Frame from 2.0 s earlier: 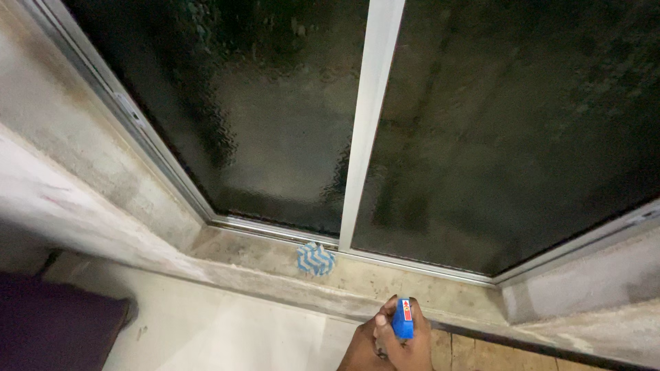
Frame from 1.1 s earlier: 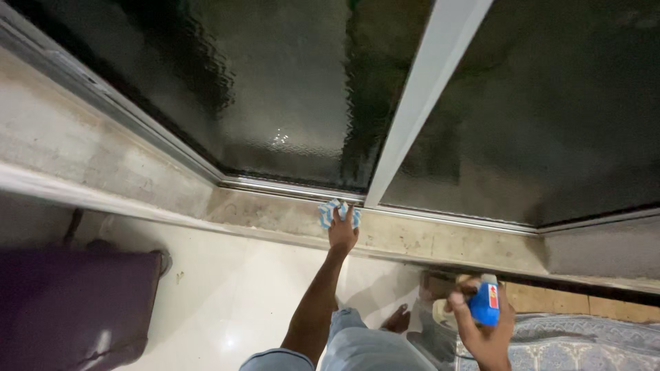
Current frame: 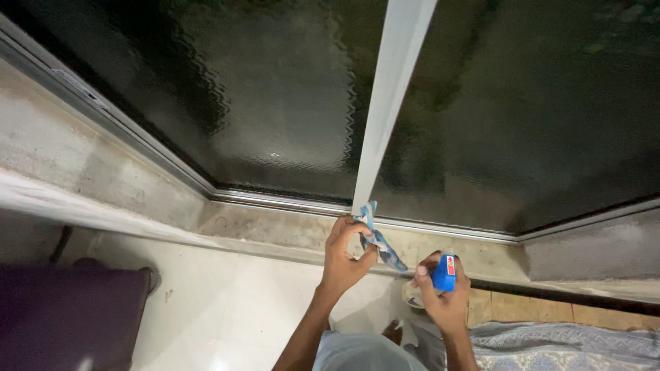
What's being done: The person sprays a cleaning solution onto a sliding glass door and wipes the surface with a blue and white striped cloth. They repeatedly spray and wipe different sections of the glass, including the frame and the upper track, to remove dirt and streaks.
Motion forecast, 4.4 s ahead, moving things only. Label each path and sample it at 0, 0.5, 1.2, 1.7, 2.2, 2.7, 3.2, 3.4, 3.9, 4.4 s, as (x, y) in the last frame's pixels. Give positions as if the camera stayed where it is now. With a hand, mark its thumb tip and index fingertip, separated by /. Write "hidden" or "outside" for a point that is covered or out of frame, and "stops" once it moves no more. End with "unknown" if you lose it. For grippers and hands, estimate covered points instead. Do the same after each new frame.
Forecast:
blue and white striped cloth: (377, 241) (404, 253) (413, 238) (397, 225) (422, 220) (397, 217) (375, 202) (373, 192) (405, 194) (441, 198)
clear spray bottle with blue trigger head: (436, 284) (441, 288) (439, 272) (453, 275) (494, 251) (510, 182) (468, 167) (460, 165) (457, 179) (503, 166)
left hand: (372, 245)/(366, 232) (395, 267)/(394, 253) (397, 248)/(408, 227) (378, 236)/(386, 210) (406, 230)/(411, 202) (382, 228)/(380, 199) (360, 211)/(357, 183) (361, 198)/(361, 173) (425, 218)/(412, 166) (465, 216)/(450, 176)
right hand: (421, 268)/(427, 265) (424, 273)/(431, 267) (422, 254)/(426, 250) (441, 255)/(439, 258) (478, 229)/(475, 232) (487, 162)/(487, 164) (447, 138)/(449, 155) (443, 141)/(442, 147) (449, 150)/(461, 143) (516, 156)/(507, 127)

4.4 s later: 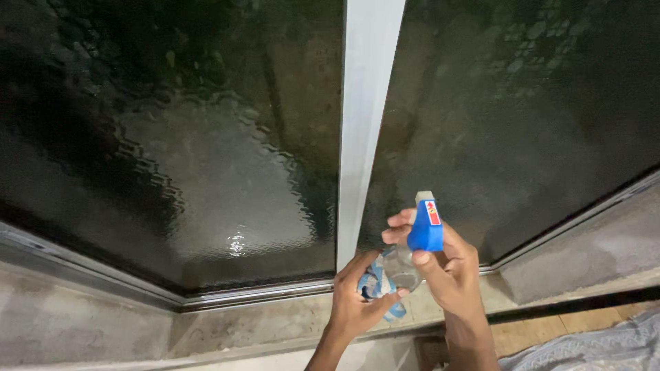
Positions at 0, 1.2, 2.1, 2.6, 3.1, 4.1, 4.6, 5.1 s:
blue and white striped cloth: (377, 285) (399, 285) (404, 278) (376, 287) (330, 296) (332, 319) (338, 317) (388, 329)
clear spray bottle with blue trigger head: (416, 246) (436, 236) (500, 236) (477, 241) (390, 259) (337, 272) (358, 279) (425, 294)
left hand: (403, 292)/(382, 256) (425, 288)/(397, 256) (423, 281)/(405, 253) (390, 290)/(374, 263) (344, 293)/(325, 269) (347, 309)/(330, 276) (358, 317)/(347, 290) (413, 334)/(402, 303)
right hand: (415, 250)/(405, 218) (440, 231)/(424, 214) (510, 229)/(490, 212) (480, 236)/(465, 220) (389, 260)/(377, 243) (472, 279)/(474, 259) (390, 266)/(392, 231) (456, 301)/(416, 260)

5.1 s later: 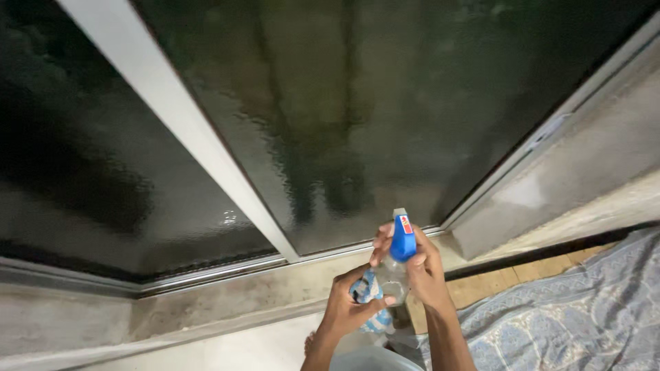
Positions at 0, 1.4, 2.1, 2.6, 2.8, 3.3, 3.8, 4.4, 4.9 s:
blue and white striped cloth: (369, 299) (379, 278) (283, 289) (267, 300) (270, 301) (268, 300) (283, 294) (284, 288) (291, 285)
clear spray bottle with blue trigger head: (398, 261) (394, 223) (305, 249) (284, 263) (291, 265) (282, 260) (308, 264) (297, 259) (307, 257)
left hand: (393, 300)/(381, 273) (396, 266)/(381, 241) (301, 284)/(291, 253) (282, 294)/(276, 270) (288, 297)/(282, 273) (282, 293)/(271, 269) (302, 294)/(294, 265) (302, 287)/(289, 257) (310, 286)/(300, 256)
right hand: (421, 263)/(385, 228) (405, 203)/(381, 202) (351, 203)/(340, 200) (243, 138)/(186, 116) (215, 112)/(202, 38) (267, 193)/(263, 167) (266, 62)/outside (255, 157)/(253, 121) (336, 82)/(380, 31)

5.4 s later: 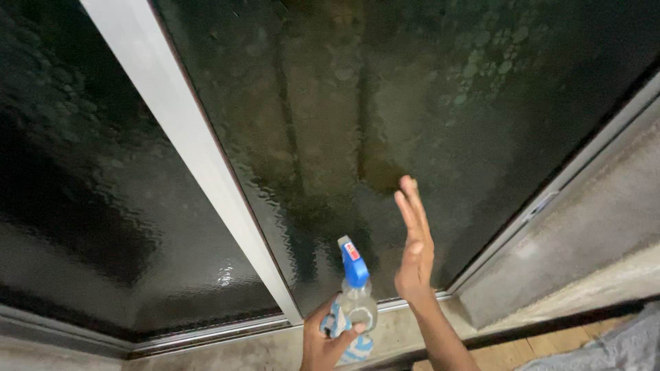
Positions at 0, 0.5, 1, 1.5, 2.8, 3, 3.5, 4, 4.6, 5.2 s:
blue and white striped cloth: (341, 328) (395, 323) (418, 327) (434, 323) (431, 328) (428, 323) (430, 323) (421, 311) (411, 319) (424, 346)
clear spray bottle with blue trigger head: (357, 290) (432, 285) (453, 281) (462, 273) (453, 281) (457, 280) (449, 327) (445, 307) (431, 310) (449, 351)
left hand: (362, 327)/(349, 296) (418, 328)/(410, 296) (440, 331)/(429, 299) (455, 320)/(440, 294) (450, 325)/(429, 295) (436, 313)/(421, 291) (444, 303)/(433, 271) (443, 294)/(423, 274) (434, 308)/(412, 281) (437, 325)/(425, 294)
right hand: (411, 245)/(397, 193) (449, 279)/(423, 245) (476, 274)/(441, 250) (484, 260)/(451, 243) (452, 298)/(443, 274) (457, 299)/(448, 279) (450, 336)/(429, 317) (435, 325)/(443, 300) (426, 331)/(436, 305) (468, 353)/(426, 346)

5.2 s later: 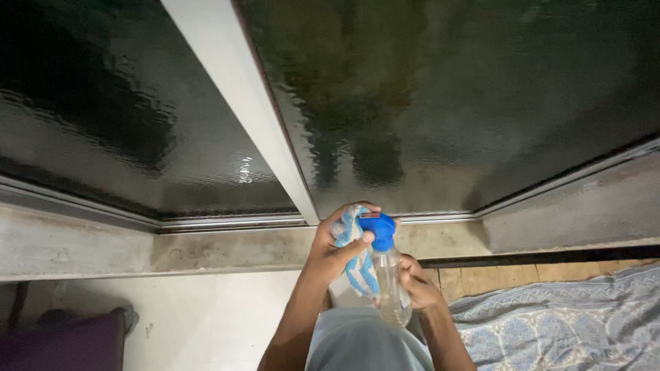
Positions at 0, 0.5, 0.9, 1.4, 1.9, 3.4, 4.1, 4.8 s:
blue and white striped cloth: (355, 250) (357, 229) (365, 242) (376, 236) (374, 261) (335, 248) (364, 258) (369, 260)
clear spray bottle with blue trigger head: (386, 264) (389, 240) (393, 253) (410, 246) (428, 220) (379, 203) (413, 212) (414, 215)
left hand: (373, 235)/(373, 206) (384, 222)/(376, 201) (386, 233)/(388, 211) (392, 235)/(390, 205) (400, 281)/(394, 241) (357, 261)/(352, 223) (385, 271)/(377, 235) (393, 271)/(385, 238)
right hand: (407, 272)/(374, 260) (419, 269)/(390, 250) (423, 282)/(385, 284) (400, 283)/(405, 243) (411, 241)/(420, 219) (378, 190)/(366, 184) (418, 198)/(400, 195) (481, 188)/(427, 173)

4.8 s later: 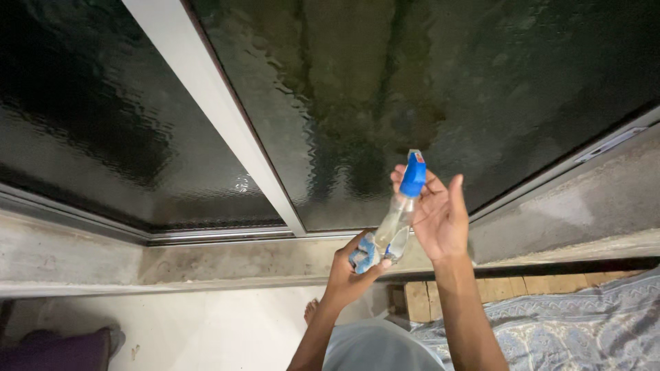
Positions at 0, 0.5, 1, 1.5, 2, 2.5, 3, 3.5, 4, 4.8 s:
blue and white striped cloth: (364, 255) (345, 258) (355, 235) (359, 225) (379, 217) (391, 239) (388, 233) (378, 228) (375, 193) (344, 185)
clear spray bottle with blue trigger head: (403, 207) (399, 238) (387, 252) (389, 246) (393, 248) (408, 250) (404, 240) (396, 234) (390, 203) (361, 191)
left hand: (388, 263)/(378, 232) (332, 238)/(353, 230) (329, 205)/(374, 209) (328, 208)/(372, 192) (353, 227)/(362, 188) (400, 273)/(394, 236) (396, 266)/(391, 243) (390, 257)/(381, 232) (392, 230)/(383, 217) (367, 226)/(363, 208)
right hand: (464, 177)/(413, 167) (396, 219)/(377, 211) (397, 231)/(364, 218) (376, 250)/(377, 215) (379, 243)/(390, 211) (397, 249)/(409, 211) (398, 228)/(397, 220) (393, 227)/(396, 209) (400, 197)/(396, 175) (360, 190)/(355, 171)

